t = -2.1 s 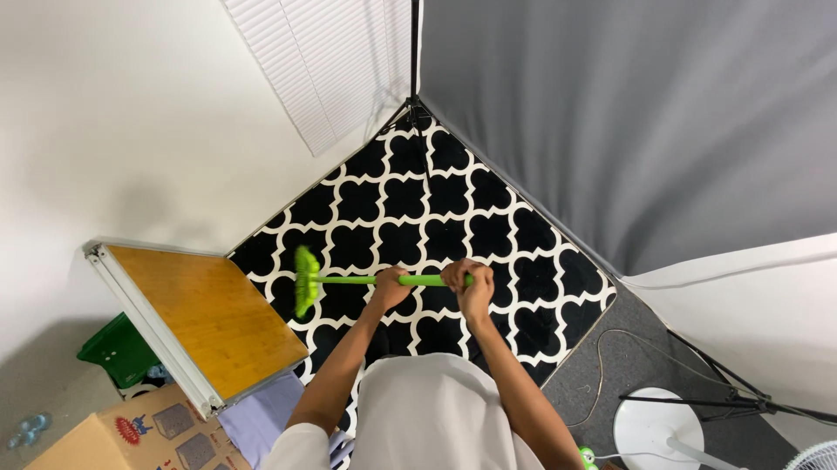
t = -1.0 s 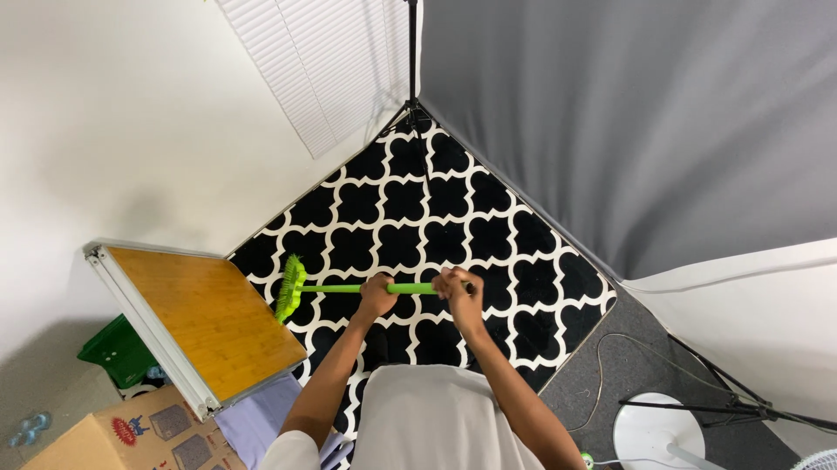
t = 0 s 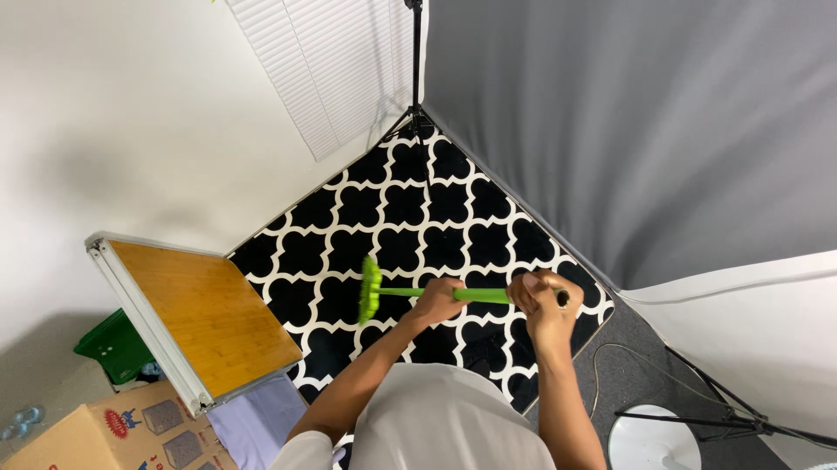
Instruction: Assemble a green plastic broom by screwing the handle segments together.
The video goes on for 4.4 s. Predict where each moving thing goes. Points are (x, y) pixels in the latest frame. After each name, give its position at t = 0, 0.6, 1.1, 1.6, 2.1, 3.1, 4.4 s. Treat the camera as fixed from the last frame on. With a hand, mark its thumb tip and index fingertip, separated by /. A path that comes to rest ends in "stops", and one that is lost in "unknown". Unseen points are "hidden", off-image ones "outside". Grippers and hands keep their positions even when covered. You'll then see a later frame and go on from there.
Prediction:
green plastic broom: (421, 292) (432, 291) (501, 302) (394, 283) (510, 304) (485, 315) (450, 291)
left hand: (471, 298)/(459, 301) (484, 298)/(476, 301) (528, 312)/(512, 311) (442, 292)/(431, 296) (530, 310)/(524, 311) (528, 329)/(513, 330) (485, 293)/(490, 296)
right hand: (529, 279)/(538, 308) (514, 275)/(516, 287) (540, 284)/(536, 301) (485, 279)/(486, 302) (534, 296)/(540, 299) (556, 316)/(561, 319) (538, 278)/(538, 290)

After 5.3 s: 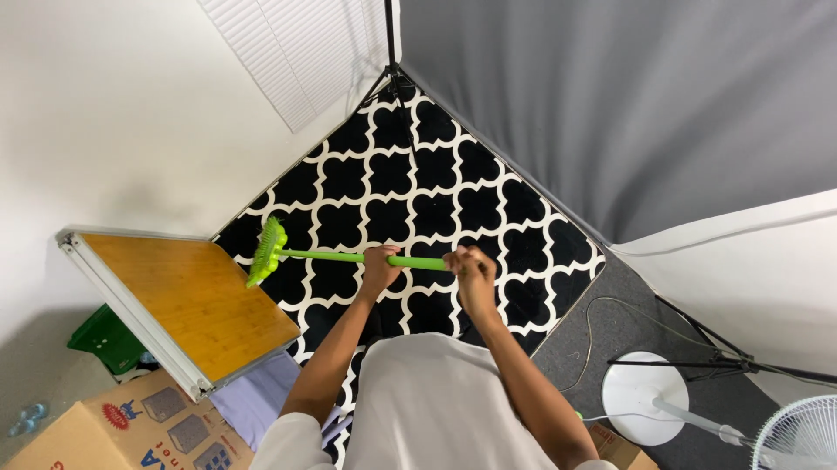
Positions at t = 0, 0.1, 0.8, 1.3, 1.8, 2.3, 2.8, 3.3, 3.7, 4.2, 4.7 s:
green plastic broom: (358, 258) (357, 259) (448, 269) (371, 259) (468, 270) (373, 278) (450, 286) (380, 282) (406, 284) (427, 286) (390, 292)
left hand: (405, 259)/(396, 261) (398, 264)/(389, 261) (499, 270)/(481, 274) (410, 258)/(403, 261) (501, 258)/(500, 278) (401, 247)/(403, 276) (476, 248)/(477, 286) (408, 249)/(410, 281) (434, 249)/(436, 282) (463, 245)/(454, 275) (421, 255)/(421, 287)
right hand: (461, 250)/(464, 271) (444, 254)/(450, 278) (576, 248)/(575, 283) (476, 254)/(461, 271) (619, 262)/(588, 293) (487, 255)/(473, 287) (570, 262)/(554, 298) (491, 264)/(486, 298) (498, 260)/(503, 292) (545, 262)/(550, 300) (466, 266)/(473, 297)

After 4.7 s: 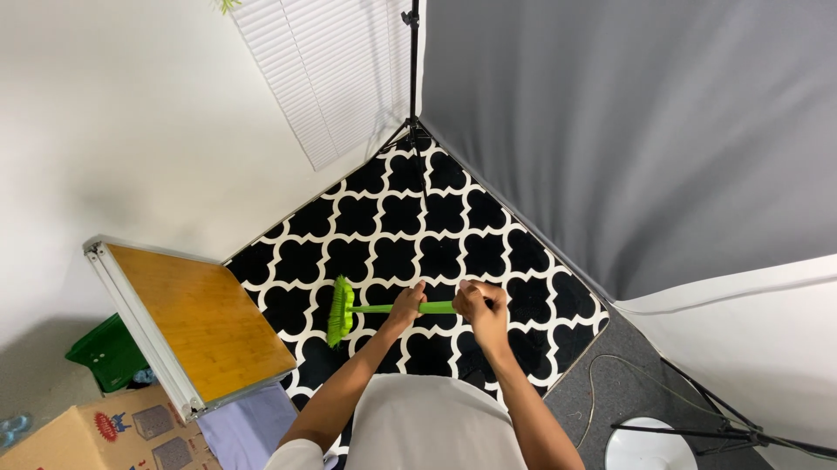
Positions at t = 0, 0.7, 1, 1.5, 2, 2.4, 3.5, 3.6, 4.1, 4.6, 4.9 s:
green plastic broom: (391, 308) (422, 302) (383, 304) (452, 299) (407, 297) (393, 302) (372, 300) (380, 302) (456, 305) (381, 301) (388, 297)
left hand: (423, 280)/(420, 311) (457, 271)/(452, 302) (413, 276)/(411, 304) (483, 264)/(479, 296) (440, 268)/(437, 296) (424, 275)/(423, 306) (406, 273)/(404, 302) (410, 274)/(408, 303) (490, 274)/(487, 308) (413, 273)/(411, 304) (417, 271)/(418, 299)
right hand: (464, 281)/(468, 311) (523, 271)/(530, 304) (465, 276)/(471, 302) (534, 249)/(536, 283) (512, 263)/(513, 294) (473, 272)/(481, 301) (451, 273)/(459, 301) (451, 275)/(461, 303) (538, 275)/(545, 307) (469, 275)/(477, 304) (460, 274)/(468, 302)

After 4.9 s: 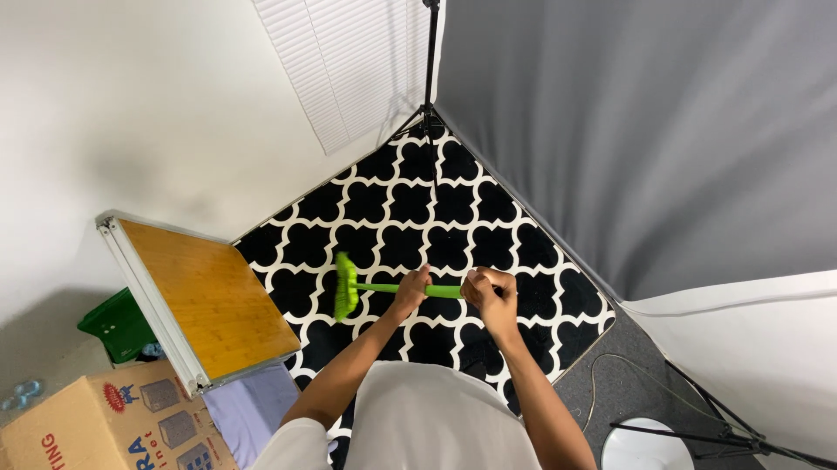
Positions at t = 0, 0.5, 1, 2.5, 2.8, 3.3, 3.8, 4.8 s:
green plastic broom: (398, 289) (482, 302) (394, 275) (373, 282) (430, 294) (430, 296) (392, 292) (377, 283)
left hand: (428, 263)/(427, 291) (514, 275)/(504, 311) (435, 258)/(430, 286) (405, 260)/(398, 292) (463, 265)/(459, 294) (469, 272)/(456, 303) (423, 268)/(420, 296) (409, 260)/(407, 289)
right hand: (473, 270)/(480, 299) (546, 298)/(561, 326) (505, 269)/(508, 295) (444, 266)/(451, 292) (507, 267)/(513, 293) (534, 284)/(542, 314) (461, 274)/(470, 297) (461, 265)/(469, 289)

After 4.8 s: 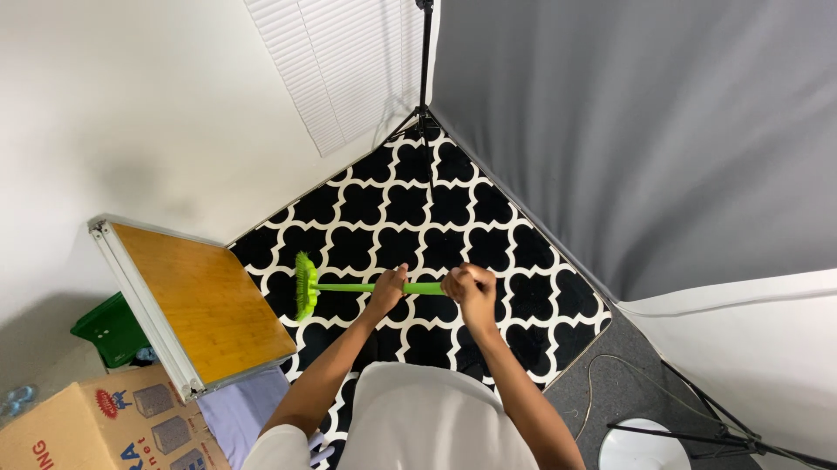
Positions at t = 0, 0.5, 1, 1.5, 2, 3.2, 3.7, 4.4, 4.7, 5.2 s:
green plastic broom: (373, 287) (453, 300) (420, 297) (388, 296) (463, 302) (447, 295) (338, 280) (438, 307) (403, 304) (372, 294)
left hand: (405, 264)/(403, 292) (490, 272)/(485, 308) (464, 277)/(453, 306) (419, 271)/(420, 300) (505, 282)/(493, 305) (488, 273)/(479, 307) (380, 265)/(374, 295) (472, 293)/(465, 329) (435, 296)/(428, 330) (404, 279)/(397, 307)
right hand: (457, 268)/(465, 292) (548, 272)/(552, 299) (539, 278)/(544, 309) (466, 274)/(473, 300) (573, 278)/(576, 312) (521, 273)/(524, 304) (419, 273)/(429, 299) (488, 311)/(503, 336) (466, 330)/(484, 359) (439, 296)/(446, 319)

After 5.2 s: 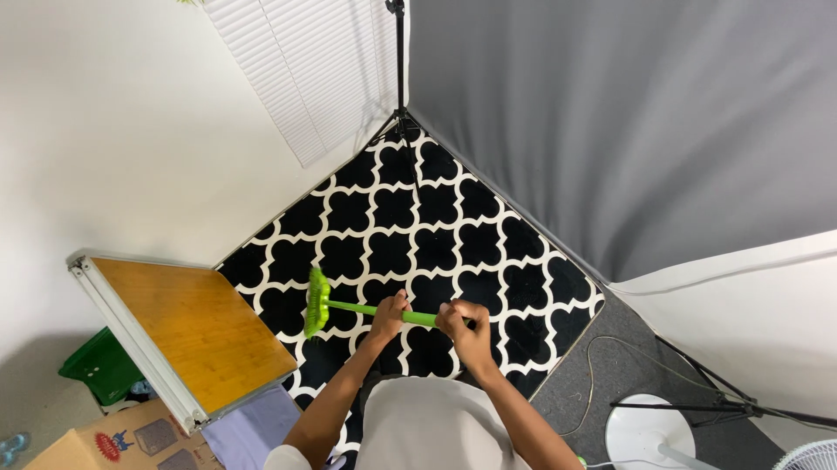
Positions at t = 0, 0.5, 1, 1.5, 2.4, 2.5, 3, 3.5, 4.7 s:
green plastic broom: (375, 311) (451, 313) (369, 309) (437, 316) (402, 315) (423, 314) (427, 314) (399, 308) (384, 308)
left hand: (405, 291)/(400, 319) (488, 286)/(478, 321) (399, 287)/(399, 317) (466, 290)/(463, 325) (436, 288)/(434, 318) (456, 286)/(455, 316) (464, 286)/(456, 322) (434, 284)/(433, 312) (416, 278)/(420, 312)
right hand: (444, 308)/(454, 330) (549, 305)/(558, 333) (481, 304)/(466, 331) (505, 306)/(527, 337) (476, 295)/(492, 323) (499, 293)/(515, 319) (519, 298)/(542, 328) (470, 299)/(484, 326) (479, 318)/(485, 330)

